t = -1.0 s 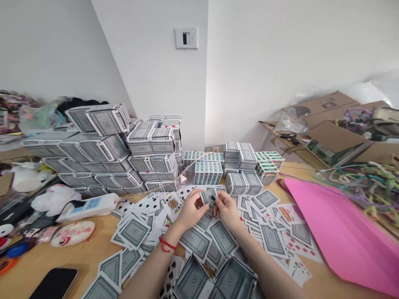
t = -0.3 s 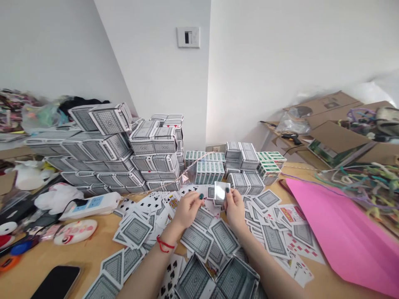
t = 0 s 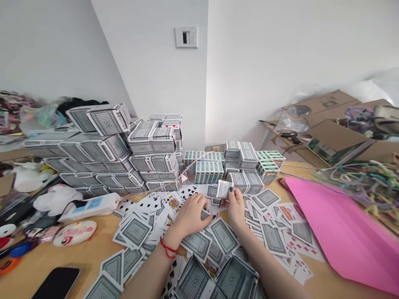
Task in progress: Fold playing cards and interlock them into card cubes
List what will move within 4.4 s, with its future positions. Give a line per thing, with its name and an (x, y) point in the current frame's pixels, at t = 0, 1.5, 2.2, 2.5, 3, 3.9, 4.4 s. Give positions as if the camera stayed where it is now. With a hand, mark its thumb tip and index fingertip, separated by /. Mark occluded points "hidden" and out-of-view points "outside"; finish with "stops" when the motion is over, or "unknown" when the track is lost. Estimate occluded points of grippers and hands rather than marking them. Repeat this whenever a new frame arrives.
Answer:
folded grey-backed playing card: (223, 189) (220, 191) (217, 191) (216, 191) (216, 190) (214, 194) (213, 198)
grey-backed playing card: (197, 243) (198, 188) (199, 200) (197, 200) (201, 207) (198, 211) (200, 215)
left hand: (212, 216)/(208, 212) (196, 196)/(200, 193) (188, 195)/(193, 185) (188, 191)/(183, 176) (194, 192)/(196, 185) (190, 192)/(196, 187) (193, 195)/(200, 191)
right hand: (231, 189)/(229, 194) (229, 189)/(228, 193) (224, 191)/(223, 183) (222, 192)/(221, 183) (221, 192)/(221, 189) (219, 194)/(218, 188) (216, 195)/(215, 192)

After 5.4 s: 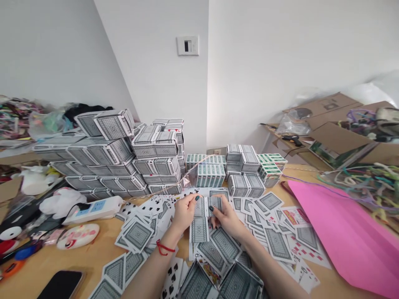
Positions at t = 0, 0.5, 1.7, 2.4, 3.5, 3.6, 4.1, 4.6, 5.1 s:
folded grey-backed playing card: (215, 203) (216, 200) (205, 193) (205, 195) (205, 196) (204, 199) (205, 201) stops
grey-backed playing card: (199, 222) (201, 214) (191, 213) stops
grey-backed playing card: hidden hidden (219, 200) (221, 200) (222, 203) (221, 205) (221, 208) stops
left hand: (196, 199)/(203, 199) (202, 200)/(204, 196) (195, 196)/(192, 190) (194, 195)/(195, 194) stops
right hand: (211, 207)/(212, 202) (217, 200)/(216, 198) (227, 202)/(219, 202) (228, 197)/(226, 199) (225, 198)/(222, 191) (223, 200)/(219, 194) (222, 200)/(217, 199) stops

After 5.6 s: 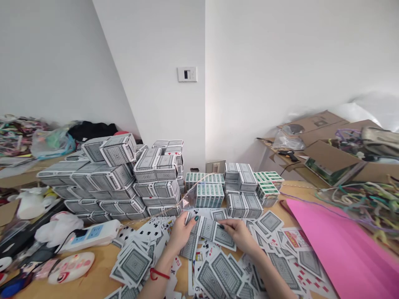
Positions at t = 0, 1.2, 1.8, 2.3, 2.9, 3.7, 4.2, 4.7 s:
folded grey-backed playing card: (208, 228) (206, 220) (206, 221) (209, 222) (211, 224) (211, 225) (212, 224) (208, 216)
grey-backed playing card: (224, 235) (221, 222) (220, 223) (220, 224) (219, 225) (216, 225) (217, 224) (214, 215)
left hand: (195, 219)/(194, 222) (193, 216)/(194, 216) (195, 220)/(192, 219) (199, 221)/(196, 219) (203, 225)/(198, 219) unknown
right hand: (221, 224)/(216, 225) (223, 220)/(227, 231) (223, 221)/(225, 228) (219, 223)/(222, 229) (220, 222)/(225, 233) (220, 222)/(218, 227) (221, 223)/(218, 229) (222, 228)/(220, 216)

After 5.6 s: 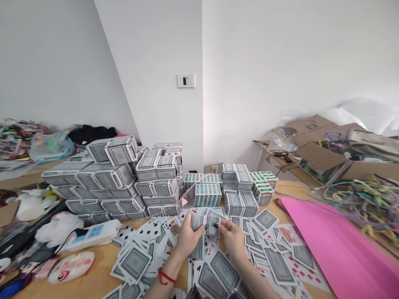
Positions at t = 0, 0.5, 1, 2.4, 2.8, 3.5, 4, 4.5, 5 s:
folded grey-backed playing card: (211, 223) (208, 218) (207, 220) (179, 208) (181, 209) (184, 210) (182, 207) (184, 209) (188, 210)
grey-backed playing card: (198, 238) (196, 234) (205, 244) (192, 201) (196, 201) (198, 202) (198, 207) (200, 210) (206, 212)
grey-backed playing card: (214, 222) (214, 218) (212, 217) (175, 208) (177, 208) (180, 209) (178, 206) (181, 206) (185, 207)
grey-backed playing card: hidden hidden hidden (212, 221) (220, 215) (218, 217) (211, 227) stops
left hand: (203, 226)/(198, 221) (199, 219)/(195, 215) (198, 220)/(199, 215) (193, 216)/(190, 221) (195, 216)/(195, 219) (197, 218)/(197, 218) (190, 211)/(195, 225) (192, 212)/(193, 231) (195, 215)/(196, 228)
right hand: (216, 222)/(217, 224) (214, 222)/(212, 229) (219, 218)/(215, 226) (216, 223)/(214, 225) (222, 218)/(221, 220) (221, 219)/(218, 221) (214, 224)/(213, 230) (214, 224)/(212, 232) (214, 223)/(211, 228)

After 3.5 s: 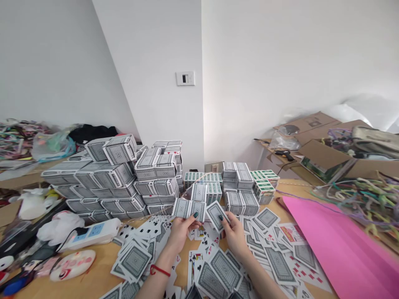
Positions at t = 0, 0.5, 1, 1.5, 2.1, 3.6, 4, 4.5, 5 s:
folded grey-backed playing card: (183, 208) (182, 206) (184, 207) (188, 209) (190, 209) (194, 211) (193, 209) (180, 213) (181, 215)
grey-backed playing card: (198, 201) (198, 205) (200, 209) (206, 211) (205, 208) (210, 211) (209, 211) (198, 220) (199, 220)
grey-backed playing card: (180, 208) (178, 204) (180, 205) (184, 206) (186, 207) (190, 209) (189, 207) (177, 214) (178, 215)
grey-backed playing card: (218, 216) (211, 225) (211, 227) (211, 228) (214, 222) (215, 225) (214, 226) (207, 235) (206, 234)
left hand: (197, 217)/(197, 217) (190, 209)/(195, 224) (192, 211)/(192, 229) (195, 214)/(196, 227) (195, 215)/(194, 213) (200, 217)/(199, 216) (197, 216)/(201, 218) (184, 212)/(192, 209) (182, 211)/(188, 219)
right hand: (221, 217)/(218, 220) (214, 222)/(213, 229) (213, 223)/(212, 230) (214, 222)/(211, 227) (218, 219)/(216, 221) (217, 220)/(214, 221) (215, 221)/(214, 224) (206, 231)/(207, 237) (205, 230)/(205, 235)

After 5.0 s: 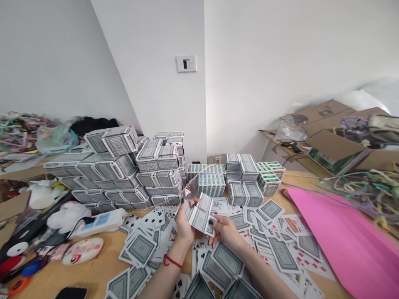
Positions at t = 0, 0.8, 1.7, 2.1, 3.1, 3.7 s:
folded grey-backed playing card: (185, 207) (184, 206) (188, 204) (191, 212) (195, 215) (190, 207)
grey-backed playing card: (202, 212) (204, 211) (206, 204) (206, 201) (213, 204) (210, 208)
grey-backed playing card: (181, 207) (181, 206) (184, 202) (187, 211) (190, 215) (186, 205)
grey-backed playing card: (209, 225) (210, 225) (212, 218) (216, 209) (214, 216) (205, 217)
left hand: (185, 203)/(191, 210) (189, 203)/(194, 208) (192, 203)/(198, 199) (202, 212)/(203, 210) (206, 216)/(210, 212) (200, 209)/(201, 206)
right hand: (209, 221)/(208, 225) (210, 220)/(210, 226) (214, 214)/(215, 223) (218, 213)/(215, 208) (218, 214)/(220, 217) (222, 215)/(219, 203)

